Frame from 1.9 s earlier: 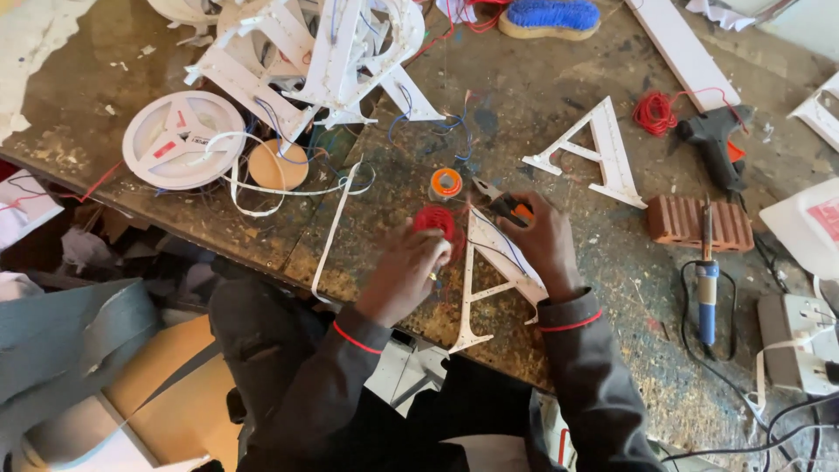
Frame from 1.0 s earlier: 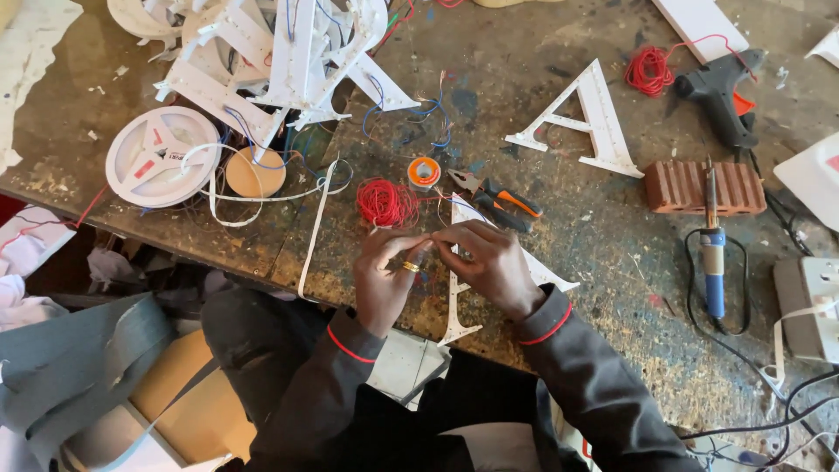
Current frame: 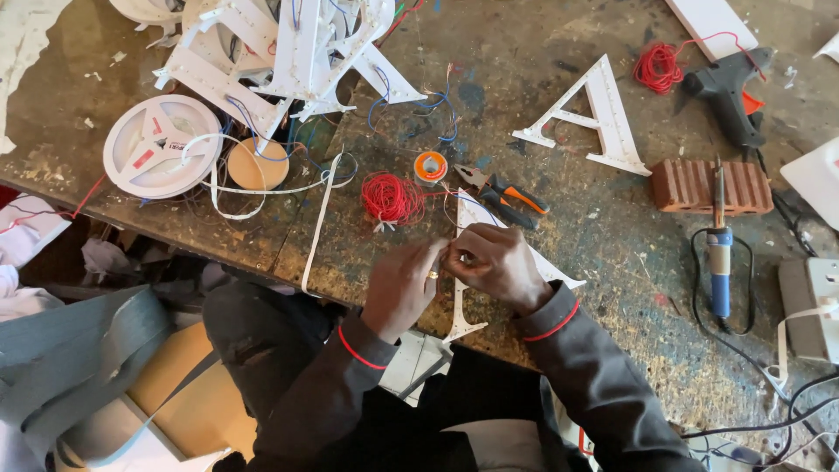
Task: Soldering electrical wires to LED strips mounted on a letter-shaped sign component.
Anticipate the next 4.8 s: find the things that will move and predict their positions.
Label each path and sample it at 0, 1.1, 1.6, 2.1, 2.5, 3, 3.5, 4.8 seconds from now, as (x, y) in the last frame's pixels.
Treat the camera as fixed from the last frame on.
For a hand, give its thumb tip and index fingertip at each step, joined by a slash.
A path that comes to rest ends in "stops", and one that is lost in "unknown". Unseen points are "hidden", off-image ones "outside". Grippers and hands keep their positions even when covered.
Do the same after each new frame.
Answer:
short piece of red wire: (448, 244) (400, 225) (419, 238) (413, 261) (428, 267) (429, 259) (412, 272) (430, 270)
left hand: (430, 262)/(448, 239) (385, 220)/(396, 213) (399, 224)/(407, 215) (392, 228)/(402, 221) (405, 231)/(416, 227) (417, 250)/(426, 244) (399, 234)/(406, 229) (421, 285)/(429, 282)
right hand: (454, 245)/(458, 256) (476, 210)/(481, 217) (433, 256)/(432, 246) (421, 268)/(417, 260) (429, 269)/(431, 265) (526, 199)/(526, 201) (416, 283)/(420, 269) (510, 300)/(511, 293)

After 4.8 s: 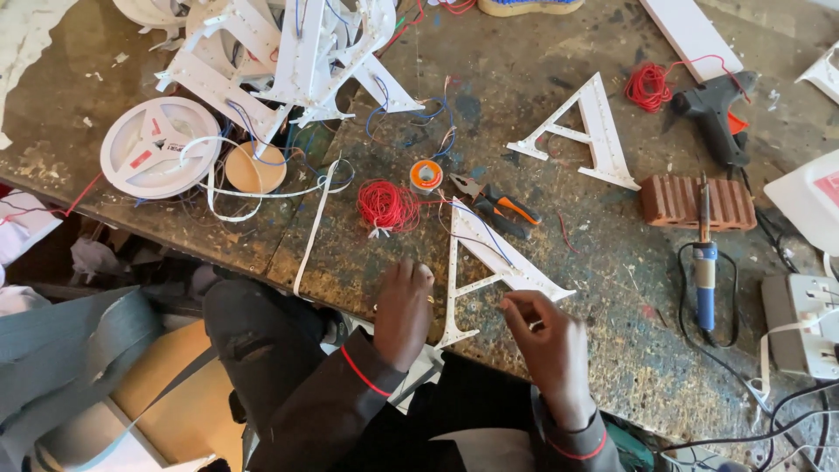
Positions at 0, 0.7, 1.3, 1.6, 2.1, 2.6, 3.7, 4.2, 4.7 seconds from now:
blue-handled soldering iron: (705, 253) (705, 253) (705, 253) (705, 253) (705, 253) (705, 253) (705, 253) (705, 251) (735, 259)
short piece of red wire: (427, 275) (474, 292) (489, 302) (475, 300) (450, 295) (461, 295) (538, 265) (570, 246) (569, 246)
left hand: (419, 290)/(426, 287) (468, 296)/(467, 290) (468, 323)/(483, 309) (437, 324)/(452, 301) (427, 274)/(440, 267) (443, 283)/(454, 281) (537, 268)/(532, 266) (565, 249)/(564, 242) (421, 189)/(433, 161)
right hand: (507, 306)/(508, 299) (480, 305)/(478, 295) (498, 306)/(495, 309) (603, 281)/(596, 283) (454, 315)/(455, 300) (467, 304)/(466, 298) (638, 291)/(628, 295) (729, 287)/(710, 275) (751, 272)/(726, 273)

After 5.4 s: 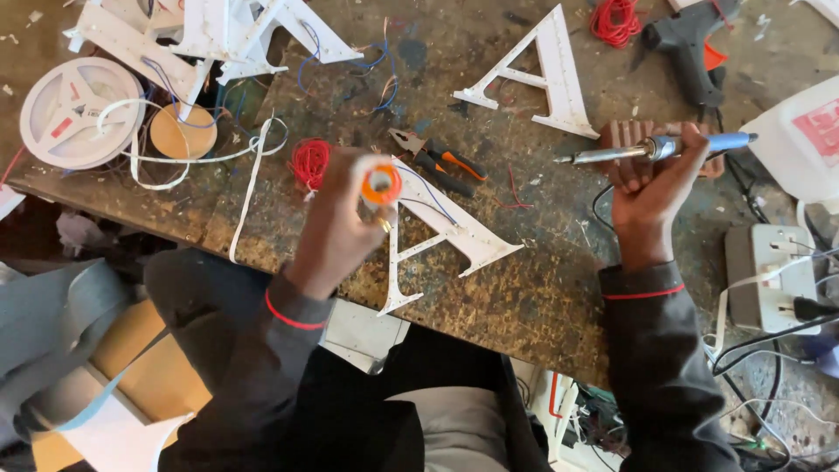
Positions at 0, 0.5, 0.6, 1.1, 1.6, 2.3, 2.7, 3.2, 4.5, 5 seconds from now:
orange solder spool: (380, 184) (423, 222) (423, 218) (429, 208) (422, 209) (418, 208) (410, 211) stops
blue-handled soldering iron: (659, 148) (646, 159) (640, 159) (633, 158) (634, 156) (604, 175) (577, 190) (551, 203) (543, 205) (543, 205)
left hand: (387, 206)/(386, 165) (406, 239)/(425, 213) (421, 224)/(423, 206) (435, 244)/(462, 227) (426, 246)/(460, 230) (447, 239)/(451, 233) (436, 232)/(449, 232) (430, 241)/(450, 237) (439, 239)/(447, 240) (441, 240)/(448, 240)
right hand: (685, 128)/(658, 165) (674, 145)/(639, 154) (669, 145)/(632, 154) (662, 148)/(628, 158) (661, 145)/(629, 155) (622, 159)/(603, 174) (593, 169)/(581, 190) (563, 185)/(549, 203) (557, 189)/(558, 201) (557, 190)/(557, 201)

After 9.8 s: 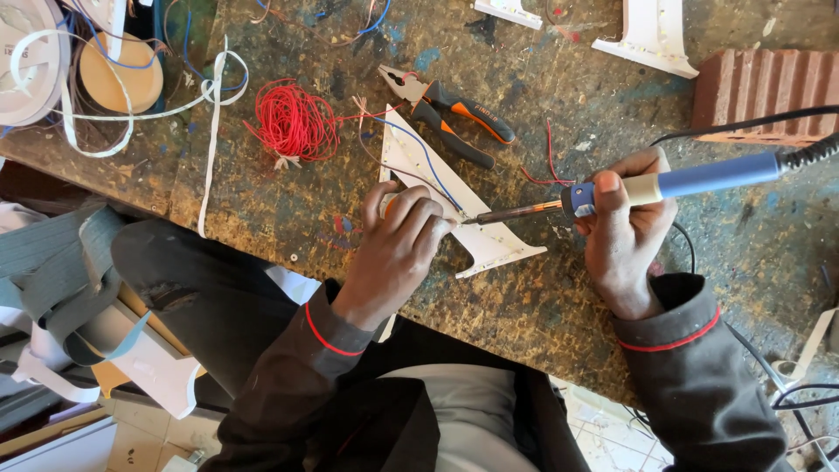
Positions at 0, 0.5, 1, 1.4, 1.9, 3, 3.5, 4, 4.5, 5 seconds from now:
orange solder spool: (389, 206) (350, 204) (310, 203) stops
blue-handled soldering iron: (581, 199) (644, 171) (734, 135) (743, 129) (726, 132) (676, 146) (675, 146) (671, 147) stops
short piece of red wire: (543, 181) (543, 181) (543, 181) (558, 180) (454, 210) (437, 227) (448, 221) stops
left hand: (452, 229)/(447, 226) (386, 193)/(382, 195) (483, 263)/(481, 266) (543, 180)/(539, 178) (449, 200)/(452, 193) (423, 240)/(434, 225) (430, 242)/(449, 229) (417, 244)/(451, 231) (417, 239)/(454, 228) (420, 230)/(451, 226)
right hand: (608, 173)/(605, 180) (688, 142)/(672, 164) (792, 121)/(751, 153) (803, 114)/(766, 130) (778, 114)/(748, 134) (720, 119)/(705, 142) (719, 119)/(705, 145) (717, 121)/(701, 146) stops

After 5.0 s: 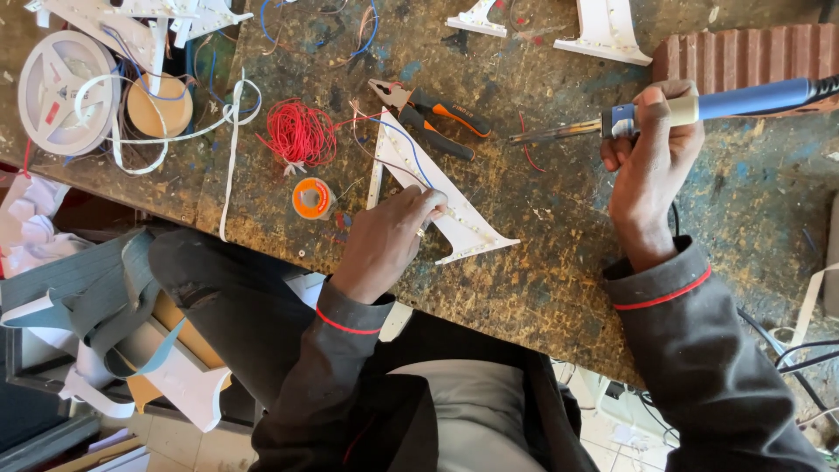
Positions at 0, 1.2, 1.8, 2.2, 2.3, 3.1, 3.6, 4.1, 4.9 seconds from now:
blue-handled soldering iron: (620, 121) (617, 120) (615, 123) (614, 122) (615, 121) (593, 113) (495, 165) (460, 179) (445, 190)
short piece of red wire: (439, 211) (436, 213) (438, 212) (440, 212) (440, 211) (439, 212) (431, 217) (427, 213) (422, 214)
left hand: (410, 217)/(436, 211) (406, 236)/(423, 225) (416, 226)/(436, 207) (424, 220)/(440, 203) (421, 220)/(437, 205) (426, 216)/(432, 215) (422, 225)/(429, 223) (423, 224)/(427, 208) (425, 236)/(434, 219)
right hand: (652, 92)/(645, 115) (646, 94)/(641, 115) (643, 95)/(640, 117) (643, 95)/(639, 118) (643, 94)/(640, 117) (616, 108)/(606, 97) (481, 199)/(479, 190) (455, 212)/(453, 199) (433, 216)/(431, 212)

